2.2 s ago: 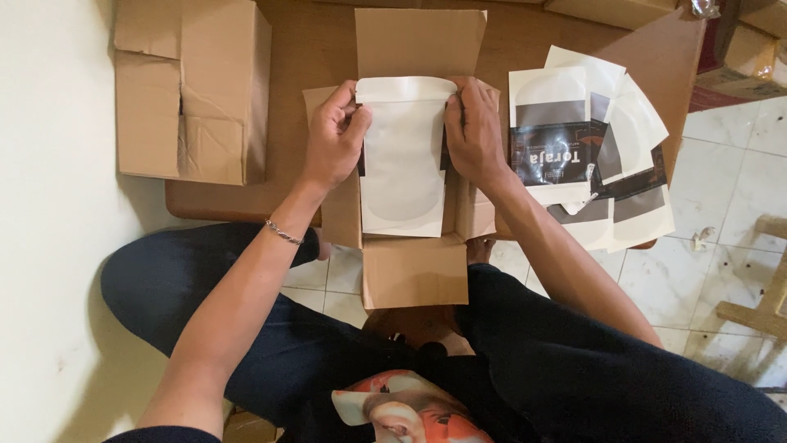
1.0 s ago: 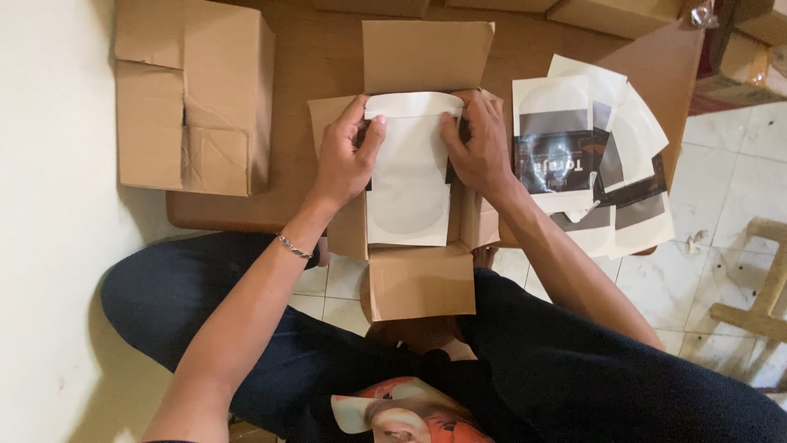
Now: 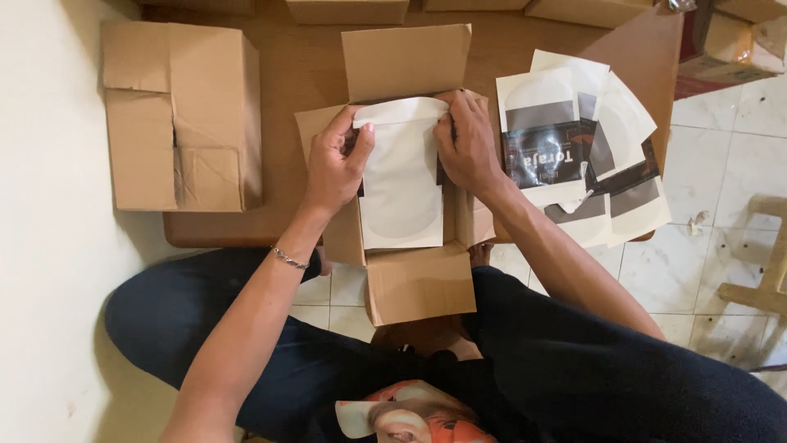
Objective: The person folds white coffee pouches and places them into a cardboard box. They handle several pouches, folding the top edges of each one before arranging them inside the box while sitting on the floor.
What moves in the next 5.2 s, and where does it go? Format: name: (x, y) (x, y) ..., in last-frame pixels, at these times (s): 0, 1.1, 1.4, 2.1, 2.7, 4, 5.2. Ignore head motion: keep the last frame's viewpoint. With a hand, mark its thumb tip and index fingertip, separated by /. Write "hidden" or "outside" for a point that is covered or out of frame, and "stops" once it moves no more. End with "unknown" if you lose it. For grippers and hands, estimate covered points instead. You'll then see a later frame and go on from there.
right hand: (444, 112)/(433, 107) (433, 112)/(428, 104) (432, 112)/(429, 105) (435, 115)/(429, 107) (422, 121)/(426, 106) (420, 118)/(422, 103) (394, 121)/(418, 86)

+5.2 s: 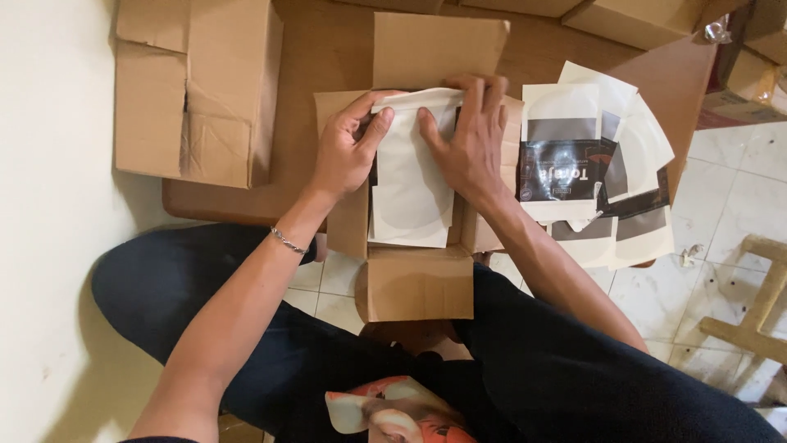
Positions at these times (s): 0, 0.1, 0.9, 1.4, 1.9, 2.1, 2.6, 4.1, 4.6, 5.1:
left hand: (394, 114)/(407, 100) (394, 116)/(408, 101) (398, 122)/(409, 107) (402, 135)/(409, 106) (403, 135)/(414, 103) (404, 135)/(415, 104) (401, 133)/(407, 88) (401, 141)/(414, 104) stops
right hand: (421, 114)/(452, 80) (424, 115)/(455, 78) (419, 111)/(444, 81) (418, 113)/(440, 87) (416, 116)/(435, 85) (406, 123)/(434, 85) (412, 123)/(434, 87) (414, 121)/(444, 103) (411, 126)/(444, 104) (423, 127)/(443, 106)

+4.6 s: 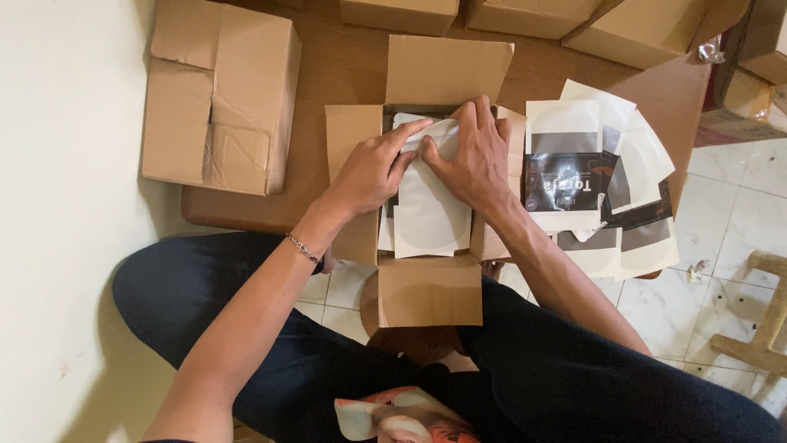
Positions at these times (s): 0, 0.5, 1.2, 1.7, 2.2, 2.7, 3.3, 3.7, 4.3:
white coffee pouch: (430, 187) (432, 187) (431, 187) (431, 187) (432, 187) (433, 185) (431, 172) (430, 166) (426, 167)
left hand: (411, 154)/(429, 124) (410, 155)/(428, 124) (414, 152)/(432, 125) (413, 152)/(433, 125) (410, 153)/(431, 125) (408, 152)/(431, 121) (392, 138)/(415, 115) (386, 127)/(404, 109) (399, 123)/(403, 115)
right hand: (423, 142)/(454, 122) (434, 143)/(453, 124) (446, 143)/(444, 121) (427, 141)/(441, 120) (430, 141)/(440, 119) (452, 144)/(444, 115) (440, 124)/(468, 90) (456, 117)/(461, 121) (457, 122)/(463, 135)

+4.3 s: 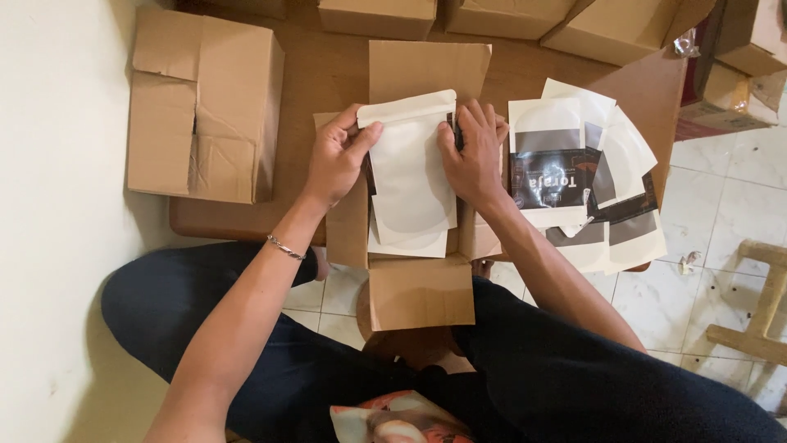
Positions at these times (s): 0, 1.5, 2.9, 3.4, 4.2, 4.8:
right hand: (441, 123)/(447, 136) (435, 123)/(449, 135) (453, 111)/(454, 142) (429, 127)/(452, 142) (457, 137)/(446, 136) (438, 141)/(446, 140)

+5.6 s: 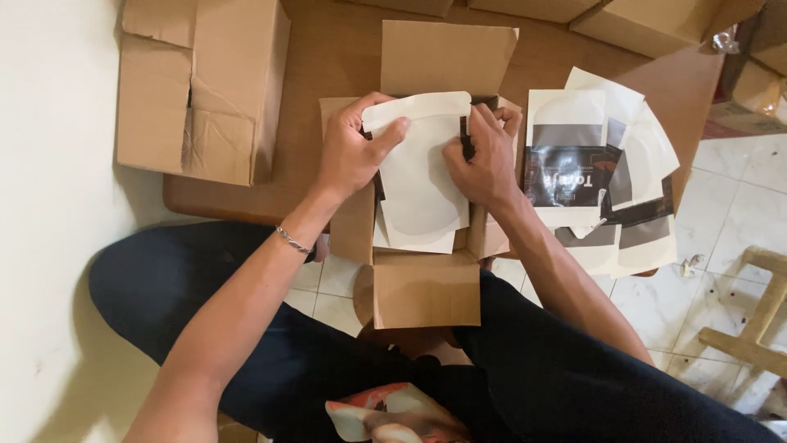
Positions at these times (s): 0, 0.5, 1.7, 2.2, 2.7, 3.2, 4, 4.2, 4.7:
left hand: (408, 128)/(409, 118) (412, 129)/(411, 125) (415, 133)/(407, 128) (410, 135)/(409, 126) (409, 131)/(409, 126) (411, 128)/(412, 107) (411, 133)/(408, 122) (423, 123)/(410, 119) (415, 132)/(404, 122)
right hand: (445, 138)/(457, 139) (429, 146)/(457, 141) (454, 134)/(459, 150) (454, 132)/(459, 148) (431, 144)/(454, 143) (423, 157)/(450, 140) stops

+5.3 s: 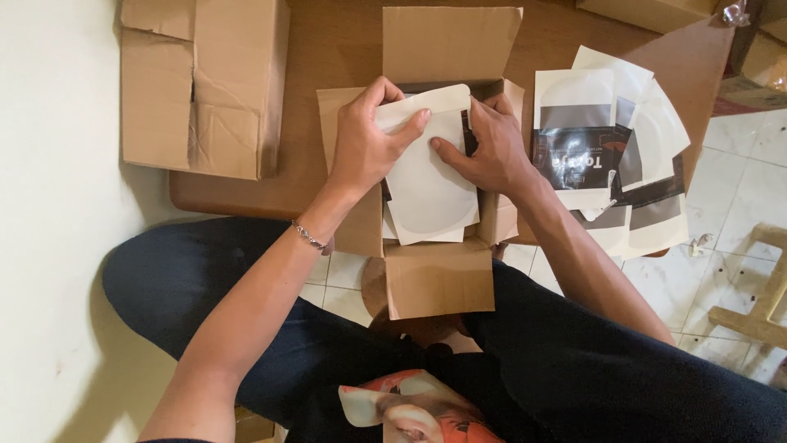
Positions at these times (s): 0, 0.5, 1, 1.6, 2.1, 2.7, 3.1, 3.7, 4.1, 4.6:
left hand: (428, 116)/(401, 116) (426, 122)/(402, 115) (422, 116)/(401, 112) (435, 120)/(401, 114) (425, 122)/(404, 107) (429, 121)/(413, 110) (443, 119)/(407, 112) (455, 121)/(403, 114) (430, 124)/(407, 107) (442, 125)/(406, 112)
right hand: (440, 143)/(448, 107) (437, 144)/(449, 102) (433, 140)/(469, 100) (432, 144)/(454, 122) (436, 147)/(457, 141) (432, 158)/(450, 122) (423, 166)/(452, 115) stops

